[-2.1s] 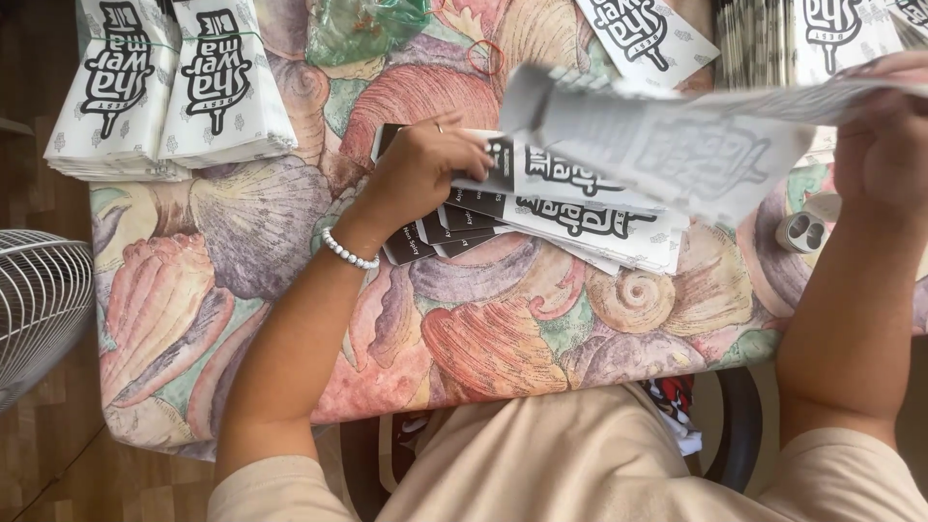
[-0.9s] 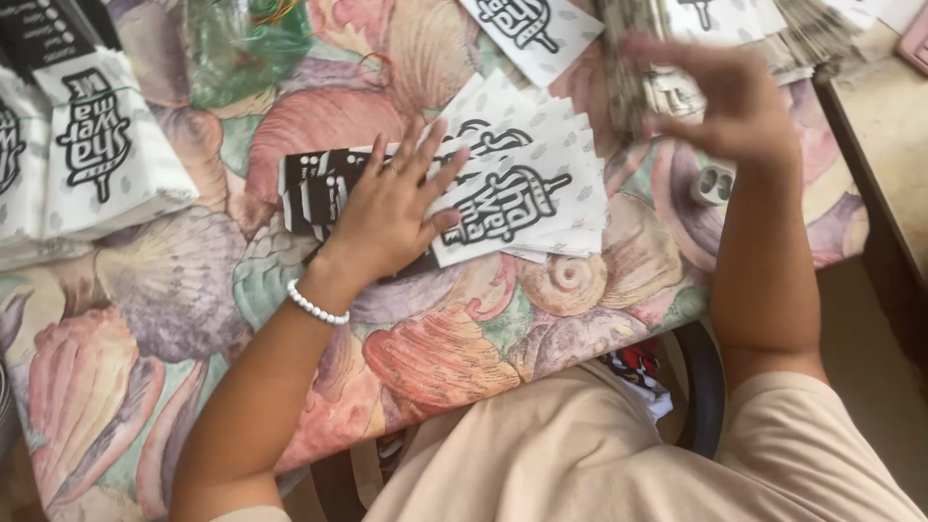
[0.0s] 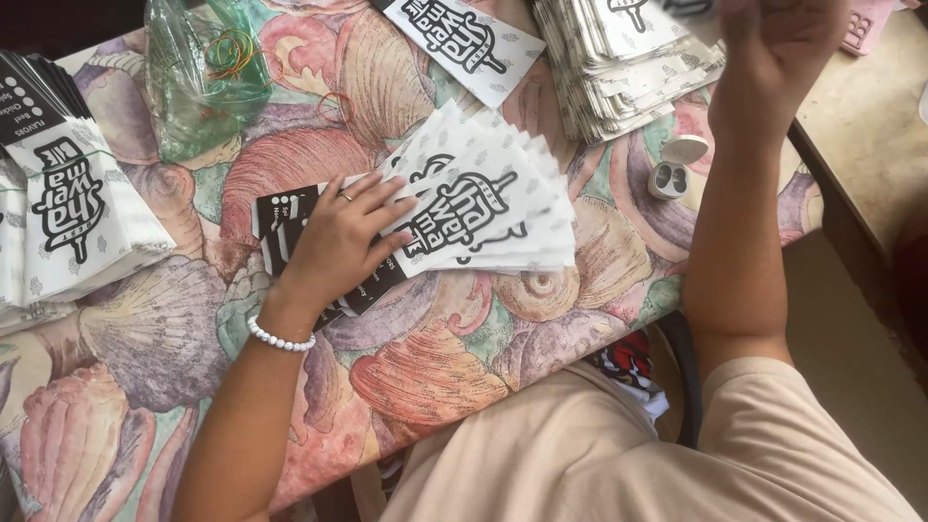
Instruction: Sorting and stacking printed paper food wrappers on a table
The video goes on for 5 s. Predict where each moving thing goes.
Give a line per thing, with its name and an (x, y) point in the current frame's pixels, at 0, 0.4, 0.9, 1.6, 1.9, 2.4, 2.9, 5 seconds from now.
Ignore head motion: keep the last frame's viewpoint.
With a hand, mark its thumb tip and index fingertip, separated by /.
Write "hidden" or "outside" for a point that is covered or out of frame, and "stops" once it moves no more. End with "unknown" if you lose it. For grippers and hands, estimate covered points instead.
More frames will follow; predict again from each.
bunch of printed paper wrappers: (558, 89) (487, 151) (459, 170) (476, 170) (527, 94) (494, 175) (625, 83) hidden
left hand: (411, 235)/(414, 203) (331, 195)/(310, 122) (364, 188)/(367, 175) (365, 189)/(340, 171) (347, 190)/(348, 182) (291, 200)/(320, 224) (391, 222)/(409, 193) (419, 240)/(403, 168)

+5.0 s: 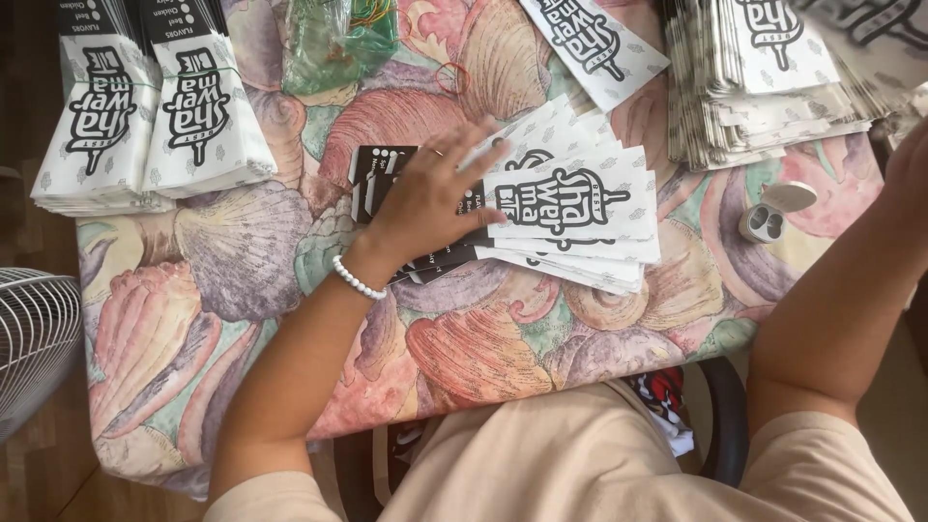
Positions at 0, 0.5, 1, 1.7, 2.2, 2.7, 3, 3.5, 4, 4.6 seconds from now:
bunch of printed paper wrappers: hidden (808, 44) (613, 159) (576, 153) (571, 155) (554, 162) (562, 161) (563, 175) (583, 158) (662, 131)
left hand: (509, 217)/(511, 145) (512, 215)/(512, 166) (489, 172)/(469, 89) (486, 160)/(494, 128) (479, 148)/(487, 127) (480, 156)/(489, 134) (484, 159)/(494, 144) (486, 162)/(492, 143) (477, 152)/(481, 140) (424, 217)/(463, 215)

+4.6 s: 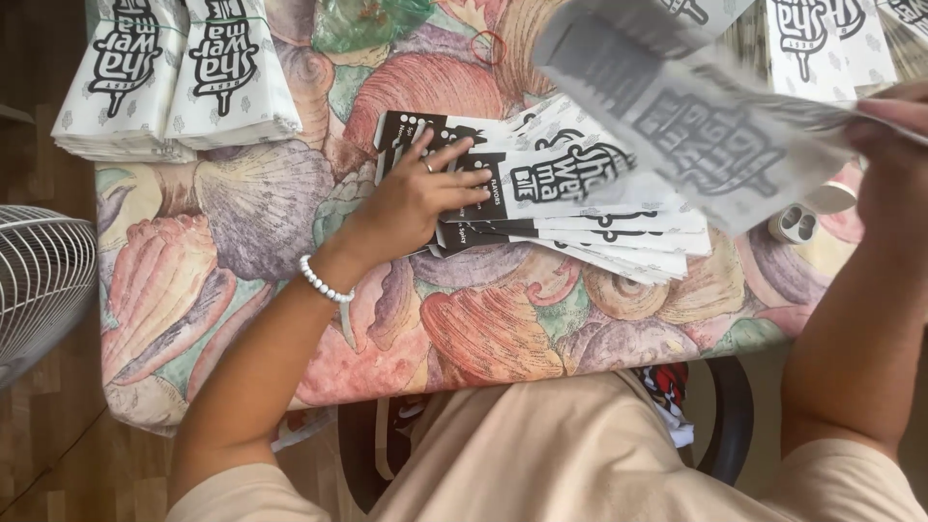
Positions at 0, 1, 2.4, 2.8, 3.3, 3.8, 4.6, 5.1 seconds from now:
bunch of printed paper wrappers: (696, 123) (716, 164) hidden hidden hidden hidden hidden hidden
bunch of printed paper wrappers: hidden hidden (668, 152) (629, 205) (628, 190) (621, 150) (679, 168) (717, 180)
left hand: (447, 194)/(487, 194) (525, 220)/(528, 185) (521, 171)/(499, 96) (527, 174)/(524, 165) (503, 170)/(496, 153) (445, 145)/(484, 163) (490, 170)/(503, 179) (546, 189)/(512, 173)
right hand: (846, 115)/(844, 126) (877, 171)/(856, 160) (807, 196)/(835, 188) (741, 213)/(745, 164) (772, 163)/(788, 155) (749, 215)/(734, 199) unknown

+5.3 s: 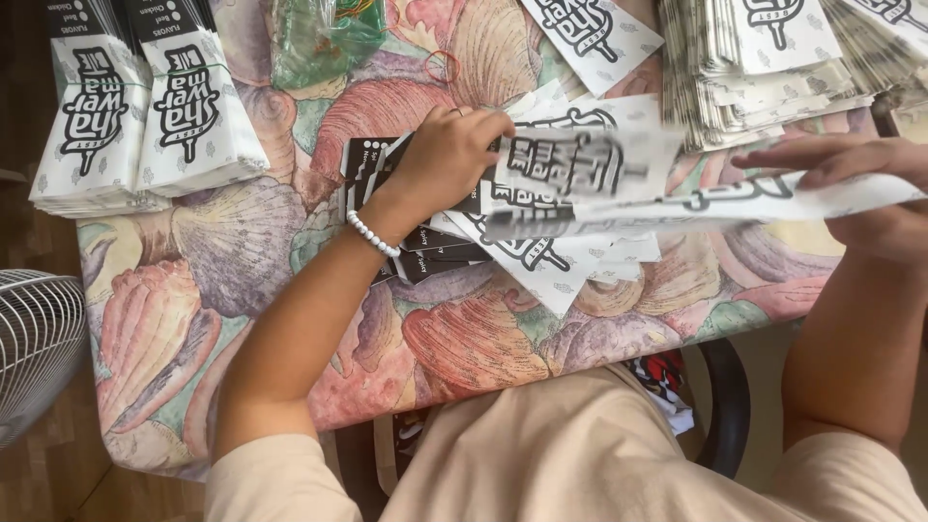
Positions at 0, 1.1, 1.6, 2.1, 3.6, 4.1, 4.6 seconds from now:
bunch of printed paper wrappers: (696, 206) (625, 157) (539, 192) (529, 195) hidden hidden hidden
bunch of printed paper wrappers: hidden hidden hidden (774, 38) (604, 199) (606, 197) (593, 220)
left hand: (501, 163)/(511, 140) (447, 175)/(464, 168) (519, 206)/(529, 154) (521, 238)/(544, 190) (492, 172)/(478, 155) (487, 172)/(485, 161) (481, 195)/(490, 191)
right hand: (833, 201)/(813, 190) (749, 111)/(736, 113) (671, 231)/(613, 188) (759, 90)/(749, 48) (713, 164)/(733, 144) unknown

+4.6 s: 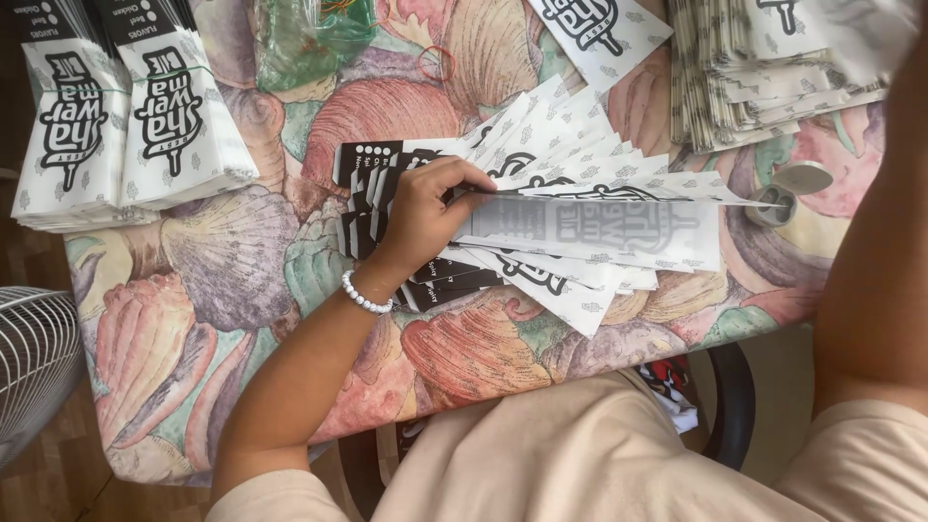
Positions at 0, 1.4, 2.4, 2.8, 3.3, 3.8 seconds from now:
white earbud case: (777, 200) (777, 200) (777, 200) (777, 200) (767, 212) (605, 10)
bunch of printed paper wrappers: (602, 220) (566, 201) (522, 206) stops
single printed paper wrapper: hidden hidden (681, 8) (555, 37) stops
left hand: (483, 192)/(492, 189) (527, 206)/(543, 156) (528, 305)/(529, 183) (526, 303)/(524, 183) (518, 297)/(504, 149) (509, 280)/(492, 144)
right hand: outside/(918, 12) (667, 232)/(643, 195) (738, 22)/outside (742, 134)/(797, 51) (747, 209)/(756, 196) (586, 20)/(597, 12)

